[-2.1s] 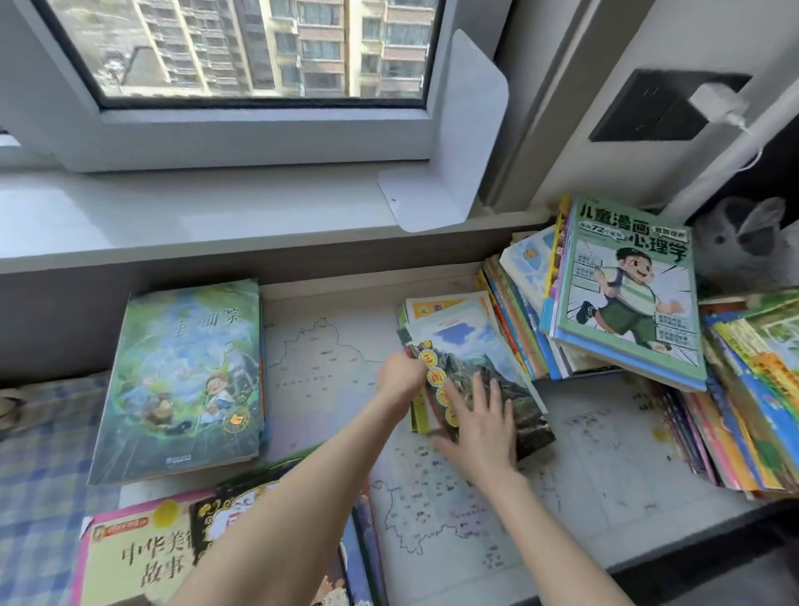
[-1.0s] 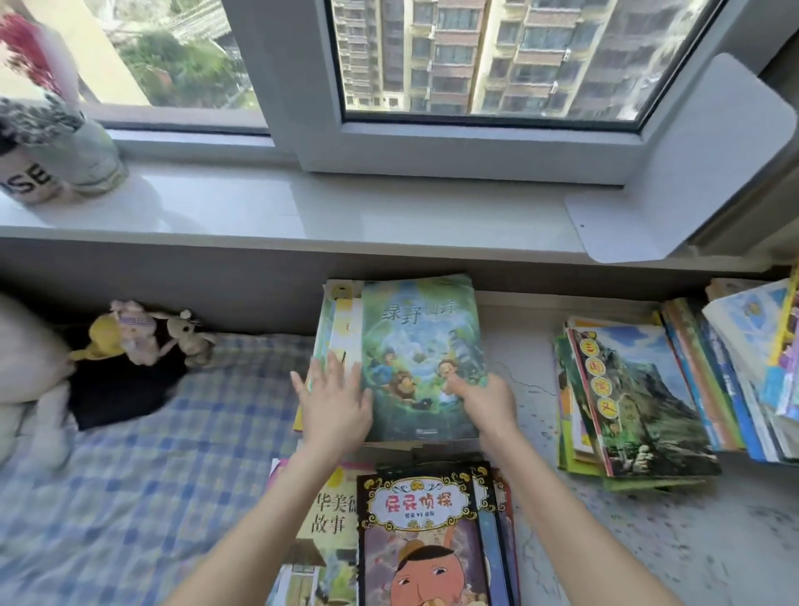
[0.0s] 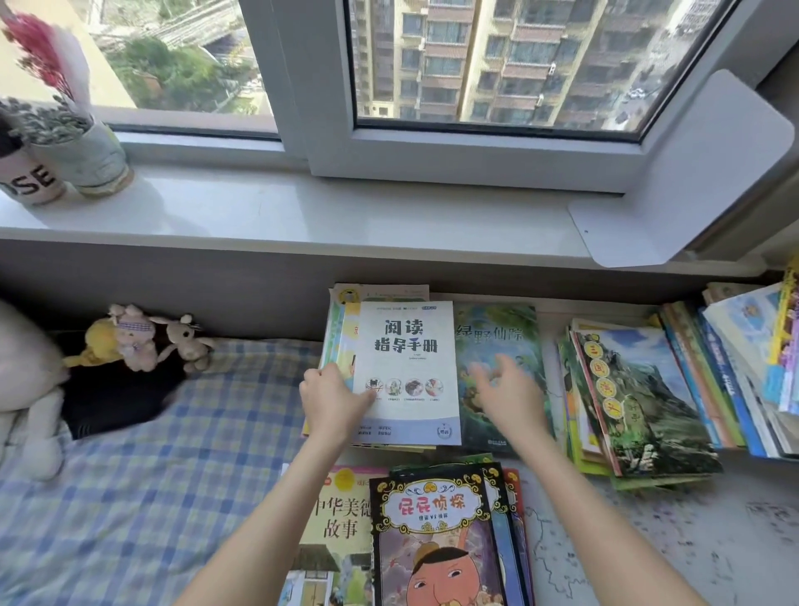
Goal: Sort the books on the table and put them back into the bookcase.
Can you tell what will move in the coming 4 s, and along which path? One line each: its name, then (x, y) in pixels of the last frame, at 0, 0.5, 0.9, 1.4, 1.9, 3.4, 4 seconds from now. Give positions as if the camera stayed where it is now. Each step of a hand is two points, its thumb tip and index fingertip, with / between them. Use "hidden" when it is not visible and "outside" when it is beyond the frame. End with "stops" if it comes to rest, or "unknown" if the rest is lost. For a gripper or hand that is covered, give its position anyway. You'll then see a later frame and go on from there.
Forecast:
white reading guide booklet: (406, 372) (471, 363) (649, 392) (650, 404) (650, 404) hidden hidden
light blue flower and ladybug book: (346, 340) (346, 340) (346, 340) (387, 377) (419, 385) (637, 405) (637, 405)
green story book with bear: (356, 294) (356, 294) (356, 294) (356, 294) (356, 294) (372, 369) (446, 422)
left hand: (374, 384)/(341, 379) (396, 372)/(394, 378) (429, 379)/(422, 366) (355, 385)/(344, 370) (357, 422)/(361, 375) (327, 421)/(321, 411) (365, 499)/(364, 490)
right hand: (475, 362)/(494, 356) (505, 385)/(501, 383) (688, 408)/(696, 414) (551, 386)/(556, 378) (431, 410)/(442, 408) (425, 407)/(422, 399) (491, 437)/(496, 415)

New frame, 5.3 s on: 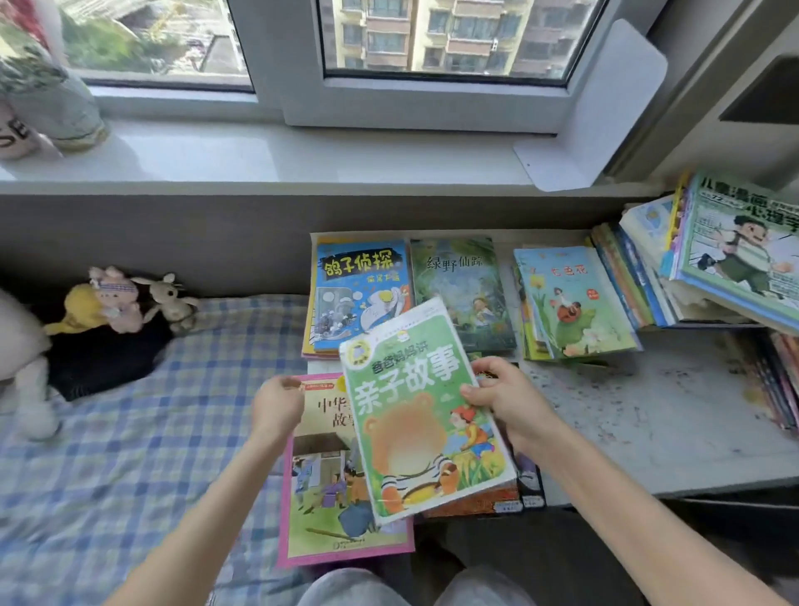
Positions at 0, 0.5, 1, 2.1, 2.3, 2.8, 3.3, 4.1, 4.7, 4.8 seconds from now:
green story book with bear: (424, 410) (343, 448) stops
blue pigeon detective book: (361, 294) (361, 294) (356, 273) (631, 437) (594, 440) (579, 407) stops
pink psychology comic book: hidden hidden hidden hidden hidden hidden hidden (324, 293) (303, 301) (305, 290)
left hand: (289, 396)/(301, 386) (276, 375)/(277, 367) (322, 322)/(317, 331) (435, 324)/(435, 331) (423, 323)/(423, 329) (381, 320)/(390, 322) (318, 321)/(308, 319) (327, 320)/(323, 322) (296, 322)/(296, 322) (306, 322)/(308, 322)
right hand: (461, 393)/(462, 377) (393, 362)/(406, 380) (389, 315)/(404, 324) (646, 433)/(647, 410) (622, 452)/(616, 446) (603, 379)/(597, 367) (424, 314)/(417, 303) (424, 312)/(422, 302) (409, 318)/(404, 311) (406, 312)/(400, 307)

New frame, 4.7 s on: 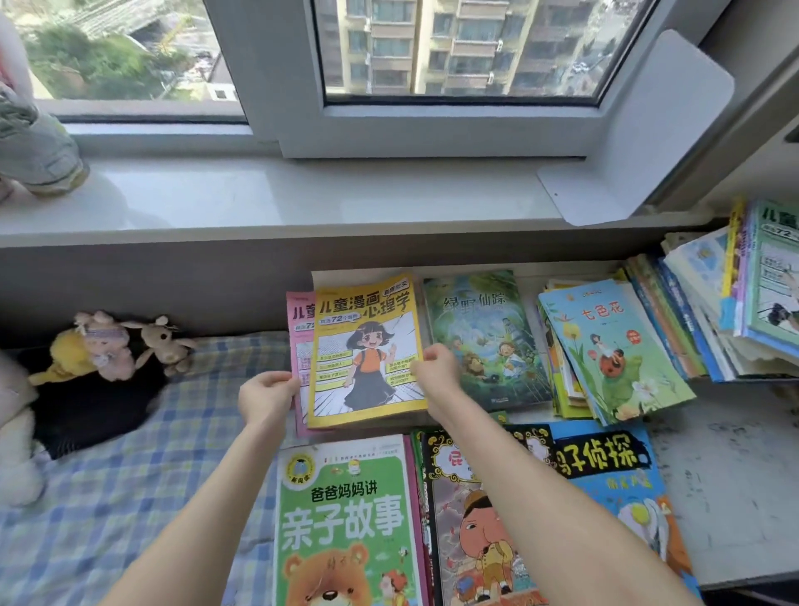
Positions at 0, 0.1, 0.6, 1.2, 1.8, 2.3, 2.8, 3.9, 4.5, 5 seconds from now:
yellow psychology comic book: (366, 351) (361, 348) (352, 335) (352, 335) (352, 335) (352, 335) (352, 335) hidden hidden hidden
green psychology comic book: (777, 277) (777, 277) (777, 277) (773, 295) (689, 346) (492, 347) (396, 344) (311, 323) hidden hidden
blue psychology comic book: hidden hidden hidden hidden (668, 322) (428, 352) (215, 385) (396, 342) (365, 328) hidden
lilac good habits comic book: hidden hidden hidden hidden hidden hidden hidden (261, 388) (252, 369) (372, 338)
yellow and blue Thirty-Six Stratagems comic: hidden hidden hidden hidden (648, 300) (409, 336) (85, 418) (155, 415) (131, 390) (172, 356)
left hand: (297, 379)/(296, 379) (308, 378)/(310, 377) (444, 330)/(451, 315) (749, 309)/(729, 334) (678, 317)/(681, 340) (446, 352)/(451, 357) (157, 402)/(181, 387) (213, 432)/(211, 401) (183, 406)/(189, 383) (121, 374)/(135, 371)
right hand: (424, 373)/(418, 364) (420, 365)/(413, 358) (665, 335)/(686, 313) outside (780, 375)/(771, 371) (558, 377)/(542, 377) (433, 361)/(430, 356) (442, 342)/(442, 347) (307, 363)/(315, 379) (401, 333)/(406, 345)

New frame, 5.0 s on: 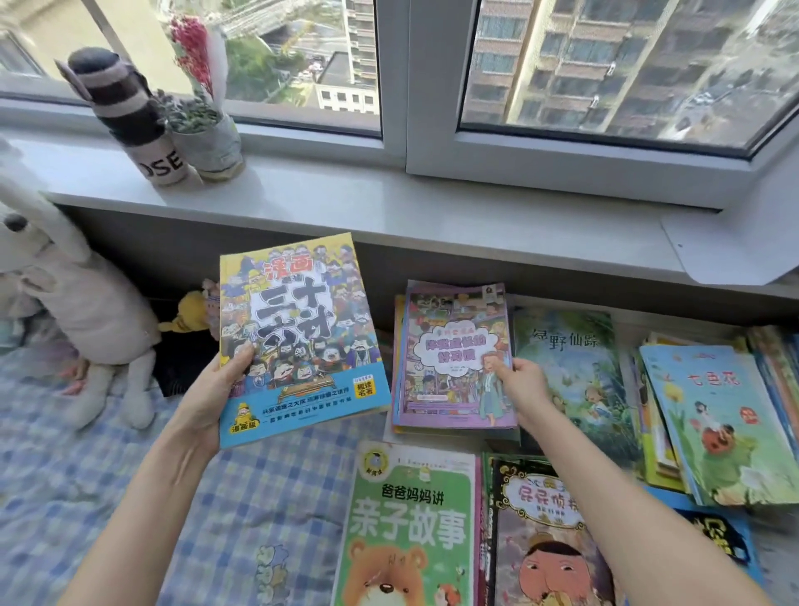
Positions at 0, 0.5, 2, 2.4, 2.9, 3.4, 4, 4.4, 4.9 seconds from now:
yellow and blue Thirty-Six Stratagems comic: (300, 337) (460, 352) (453, 361) stops
blue and white composition book: outside outside outside (697, 498) (539, 428) (442, 553) (438, 491) stops
left hand: (256, 343)/(265, 343) (431, 354)/(428, 354) (740, 328)/(744, 322) (745, 460)/(736, 425) (502, 387)/(507, 386) (409, 488)/(405, 492) (464, 455)/(457, 423) (661, 429)/(654, 405) outside/(773, 396)
right hand: (488, 356)/(489, 368) (581, 385)/(572, 381) outside outside (676, 428)/(638, 400) (497, 535)/(489, 519) (638, 537)/(618, 551) outside outside

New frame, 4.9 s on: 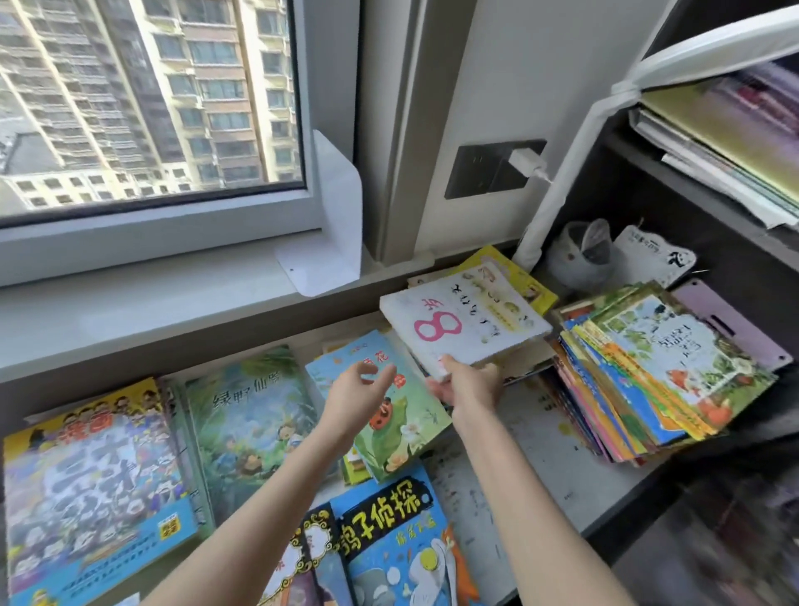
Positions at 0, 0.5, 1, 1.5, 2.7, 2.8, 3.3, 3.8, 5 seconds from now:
white book with pink 8: (464, 317) (387, 357) (315, 389) (237, 496) hidden hidden hidden hidden hidden
yellow diary writing book: (512, 275) (512, 275) (495, 321) (441, 513) outside outside outside outside hidden
purple 365 bedtime stories book: hidden hidden hidden hidden outside outside outside outside (474, 302)
left hand: (392, 361)/(379, 367) (317, 380)/(316, 367) (241, 416)/(240, 407) (158, 461)/(167, 435) outside outside outside (62, 591)/outside (304, 371)/(307, 368)
right hand: (441, 359)/(459, 360) (516, 347)/(509, 364) (485, 359)/(494, 358) (519, 309)/(525, 297) outside outside outside/(180, 565) outside (466, 333)/(473, 333)

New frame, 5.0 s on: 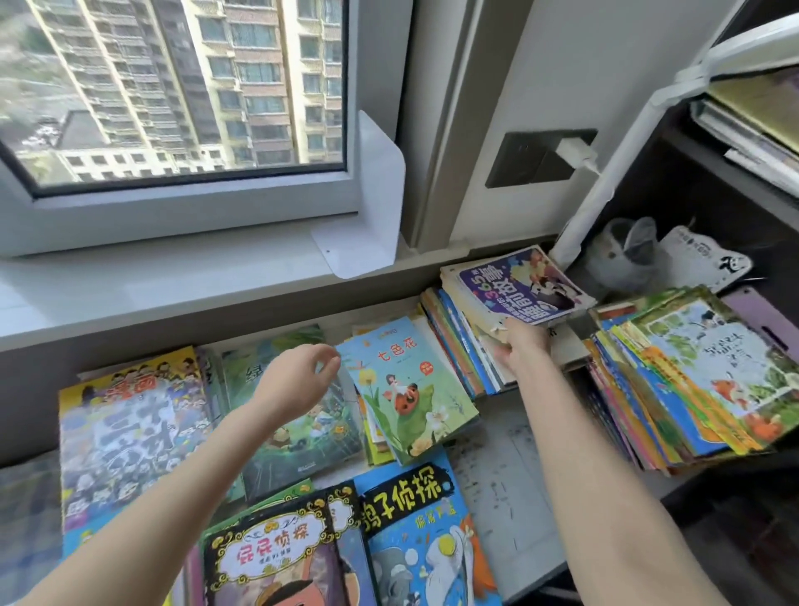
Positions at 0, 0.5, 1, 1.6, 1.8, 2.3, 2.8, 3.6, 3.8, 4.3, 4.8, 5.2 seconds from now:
white book with pink 8: hidden hidden hidden outside hidden hidden hidden outside outside (25, 599) stops
purple 365 bedtime stories book: (519, 291) (333, 400) hidden outside outside hidden hidden hidden hidden hidden hidden hidden
cream Andersen fairy tales book: hidden (489, 314) (489, 314) (489, 314) (489, 314) (489, 314) (489, 314) (489, 314) (489, 314) (489, 314) (489, 314) (515, 324)
left hand: (338, 350)/(339, 348) (91, 488)/(81, 482) outside outside outside unknown
right hand: (498, 326)/(506, 326) (461, 328)/(467, 327) (153, 454)/(168, 450) (75, 481)/(105, 446) (44, 474)/(80, 438) outside outside outside/(112, 596) outside/(167, 588) (424, 405)/(420, 409) (499, 359)/(507, 386) (511, 387)/(508, 392)

